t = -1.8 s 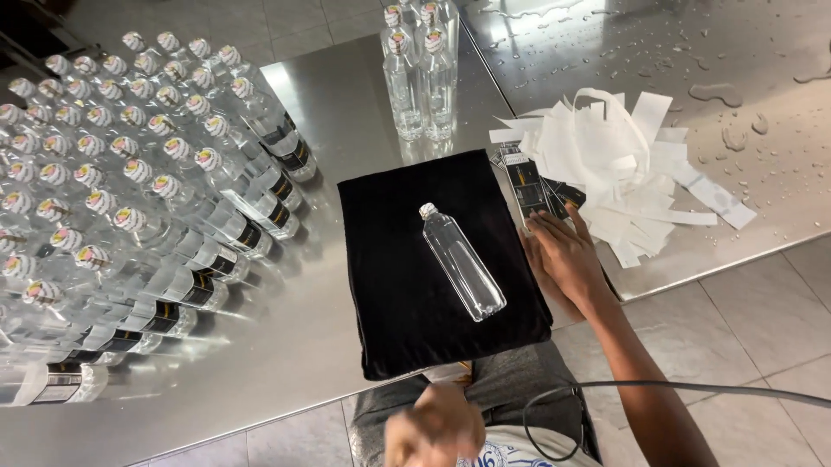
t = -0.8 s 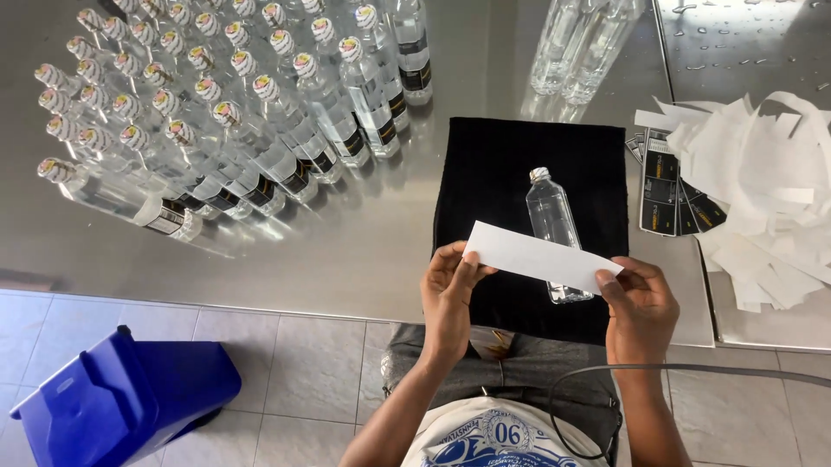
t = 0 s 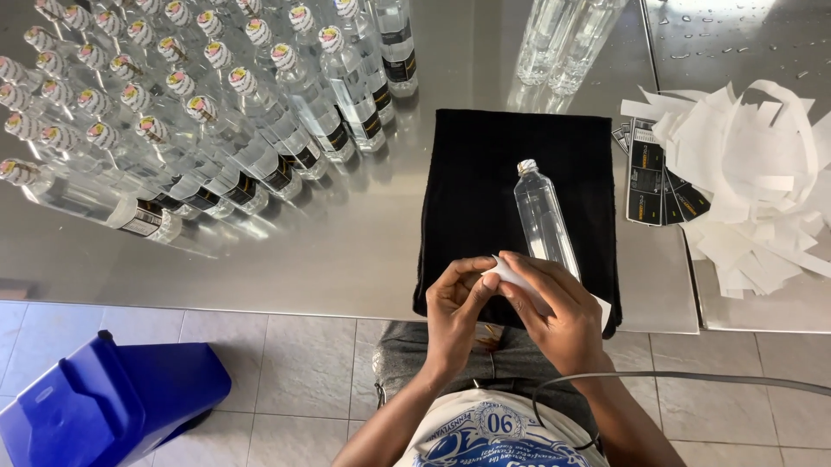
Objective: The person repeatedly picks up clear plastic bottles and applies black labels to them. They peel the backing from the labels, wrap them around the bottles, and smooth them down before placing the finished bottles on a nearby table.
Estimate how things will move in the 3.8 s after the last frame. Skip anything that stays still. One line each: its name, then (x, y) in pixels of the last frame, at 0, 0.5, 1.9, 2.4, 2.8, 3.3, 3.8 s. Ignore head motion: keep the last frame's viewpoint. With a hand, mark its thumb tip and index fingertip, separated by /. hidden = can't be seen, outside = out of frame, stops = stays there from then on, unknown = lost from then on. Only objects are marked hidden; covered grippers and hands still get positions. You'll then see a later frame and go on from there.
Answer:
black bottle label: (539, 285) (525, 319) (511, 281) (533, 285) (535, 291) (517, 305) (565, 283)
white label backing strip: (539, 285) (525, 319) (509, 280) (523, 285) (491, 268) (501, 320) (543, 281)
left hand: (491, 277)/(493, 260) (502, 274)/(499, 247) (499, 280)/(496, 273) (513, 287)/(512, 273) (457, 259)/(461, 242) (519, 287)/(511, 250) (561, 342)/(553, 270)
right hand: (499, 282)/(504, 256) (527, 279)/(528, 246) (505, 291)/(505, 273) (547, 270)/(537, 274) (566, 319)/(545, 312) (536, 296)/(531, 302) (579, 288)/(579, 283)

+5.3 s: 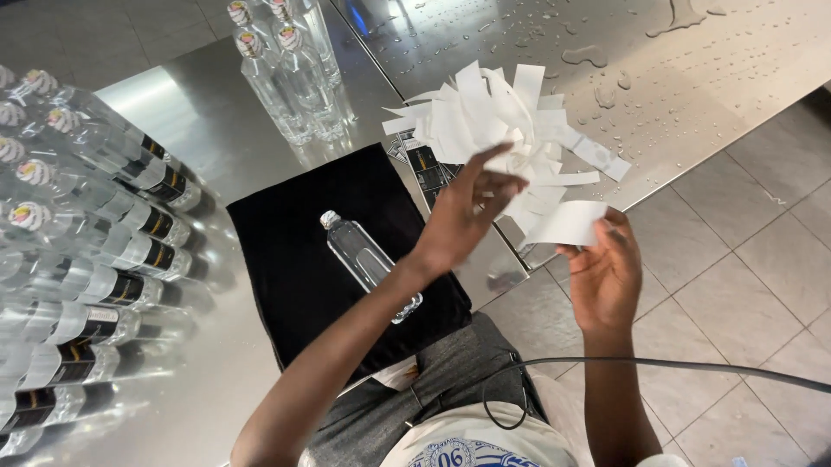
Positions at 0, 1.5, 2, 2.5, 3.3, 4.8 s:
clear plastic bottle: (369, 265) (352, 271) stops
black bottle label: (564, 224) (337, 306) (366, 304) stops
left hand: (517, 193)/(512, 144) (303, 325)/(306, 324) (336, 317)/(326, 321) (337, 319)/(326, 301) (363, 316)/(352, 309) (362, 312)/(344, 293)
right hand: (609, 225)/(605, 211) (361, 345)/(386, 288) (402, 291)/(403, 293) (407, 290)/(404, 291) (404, 295)/(407, 290) (392, 293)/(398, 293)

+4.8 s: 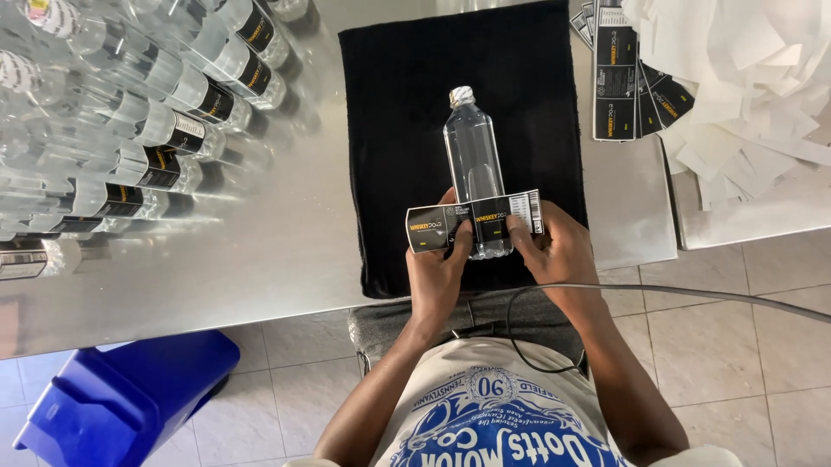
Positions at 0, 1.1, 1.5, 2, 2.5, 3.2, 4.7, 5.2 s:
clear plastic bottle: (476, 173) (384, 217) (379, 268) (433, 257) (624, 228) (535, 282) (18, 273) outside
black bottle label: (474, 221) (440, 235) (451, 274) (472, 243) (494, 211) (470, 285) (48, 277) (61, 257)
left hand: (471, 226)/(456, 195) (350, 189)/(331, 161) (385, 244)/(356, 206) (507, 283)/(457, 190) (533, 270)/(497, 233) (512, 284)/(476, 234) (79, 256)/(96, 248) (171, 278)/(66, 302)
right hand: (514, 216)/(515, 216) (472, 232)/(518, 173) (424, 288)/(447, 209) (432, 292)/(450, 190) (616, 214)/(670, 157) (545, 320)/(542, 213) (660, 64)/(674, 33) outside

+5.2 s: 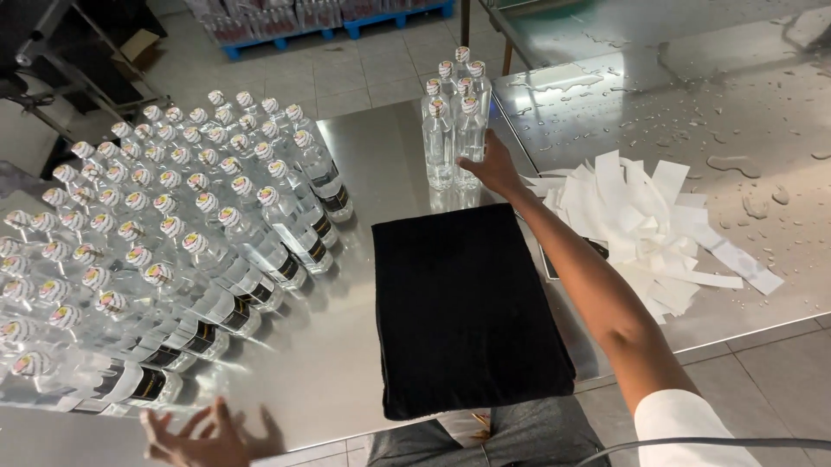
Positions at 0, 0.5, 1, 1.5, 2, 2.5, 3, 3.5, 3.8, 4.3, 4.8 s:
clear plastic bottle: (470, 143) (479, 281) (458, 318) stops
black bottle label: (555, 240) (555, 240) (555, 240) (554, 244) (487, 301) (491, 311) (485, 332) (478, 329) (470, 335) (467, 333) (513, 320)
white label backing strip: hidden hidden hidden hidden (491, 302) (498, 313) (495, 334) (489, 330) (480, 337) (477, 337) (520, 323)
left hand: (220, 402)/(140, 414) (426, 380)/(402, 349) (460, 387)/(457, 367) (456, 376)/(457, 363) (437, 300)/(440, 297) (454, 319)/(452, 314) (452, 326)/(455, 321) (457, 333)/(464, 326) (463, 335)/(469, 331) (470, 339)/(471, 333) (502, 375)/(493, 345)
right hand: (455, 158)/(484, 128) (461, 281)/(470, 264) (505, 283)/(509, 269) (578, 277)/(569, 263) (554, 323)/(557, 318) (465, 330)/(473, 288) (467, 339)/(469, 308) (473, 338)/(476, 303) (470, 344)/(463, 317) (479, 343)/(468, 325) (539, 278)/(554, 257)

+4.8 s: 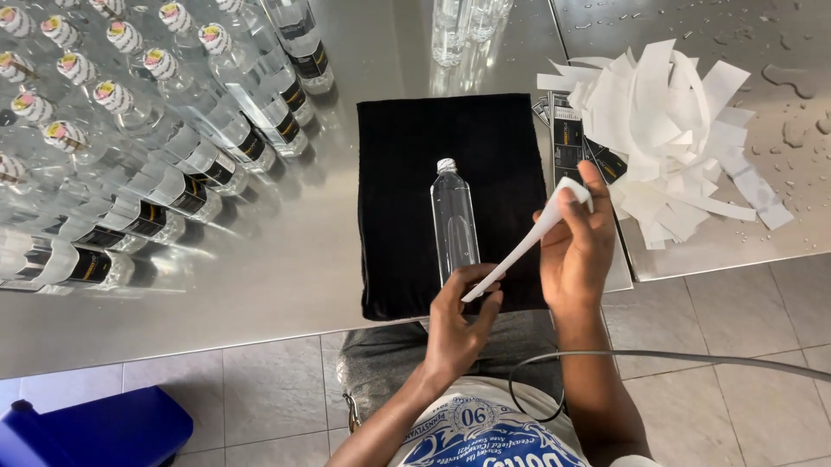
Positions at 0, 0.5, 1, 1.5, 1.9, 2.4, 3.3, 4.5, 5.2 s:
black bottle label: (530, 241) (498, 252) (505, 274) (473, 264) (479, 268) (512, 252) (493, 278) (493, 264) (692, 217)
white label backing strip: (530, 241) (501, 250) (508, 273) (476, 264) (481, 268) (483, 262) (495, 310) (475, 249) (495, 109)
left hand: (499, 293)/(495, 262) (463, 266)/(451, 251) (454, 265)/(460, 258) (471, 267)/(475, 265) (481, 275)/(484, 271) (456, 277)/(466, 273) (482, 244)/(484, 236) (503, 268)/(517, 245) (432, 70)/(446, 59)
right hand: (564, 194)/(583, 169) (464, 280)/(464, 249) (464, 273)/(457, 248) (473, 273)/(475, 254) (481, 269)/(476, 267) (543, 246)/(536, 261) (510, 251)/(505, 244) (498, 275)/(495, 269) (765, 263)/(767, 263)

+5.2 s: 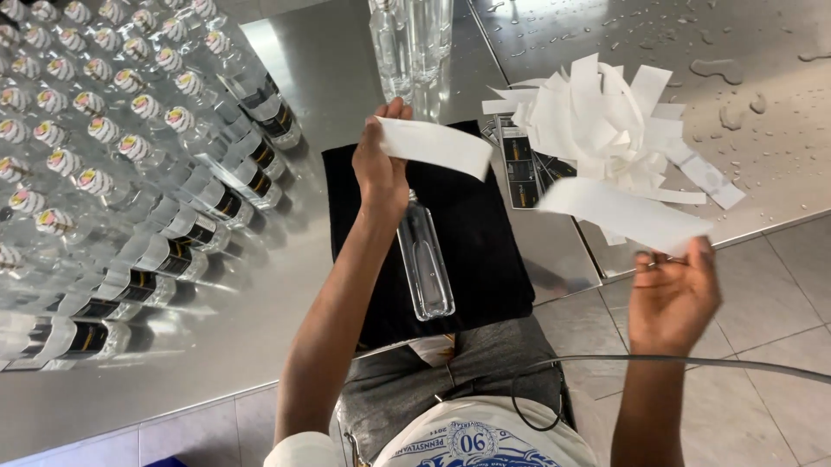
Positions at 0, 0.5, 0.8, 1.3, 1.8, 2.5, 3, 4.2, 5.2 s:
clear plastic bottle: (425, 257) (425, 257) (425, 257) (425, 257) (425, 257) (422, 254) (471, 220) (421, 241) (421, 241)
black bottle label: (623, 215) (693, 266) (615, 230) (450, 247) (419, 261) (352, 291) (356, 290) (429, 275) (430, 280)
left hand: (370, 121)/(385, 109) (640, 109)/(614, 62) (561, 242)/(583, 194) (435, 255)/(416, 212) (404, 258)/(386, 233) (338, 306)/(334, 296) (342, 295)/(336, 285) (416, 287)/(402, 283) (416, 283)/(392, 278)
right hand: (700, 248)/(701, 247) (750, 273)/(752, 271) (662, 231)/(655, 218) (513, 231)/(502, 208) (470, 250)/(465, 232) (414, 310)/(442, 257) (478, 273)/(507, 237) (458, 269)/(463, 271) (467, 273)/(470, 260)

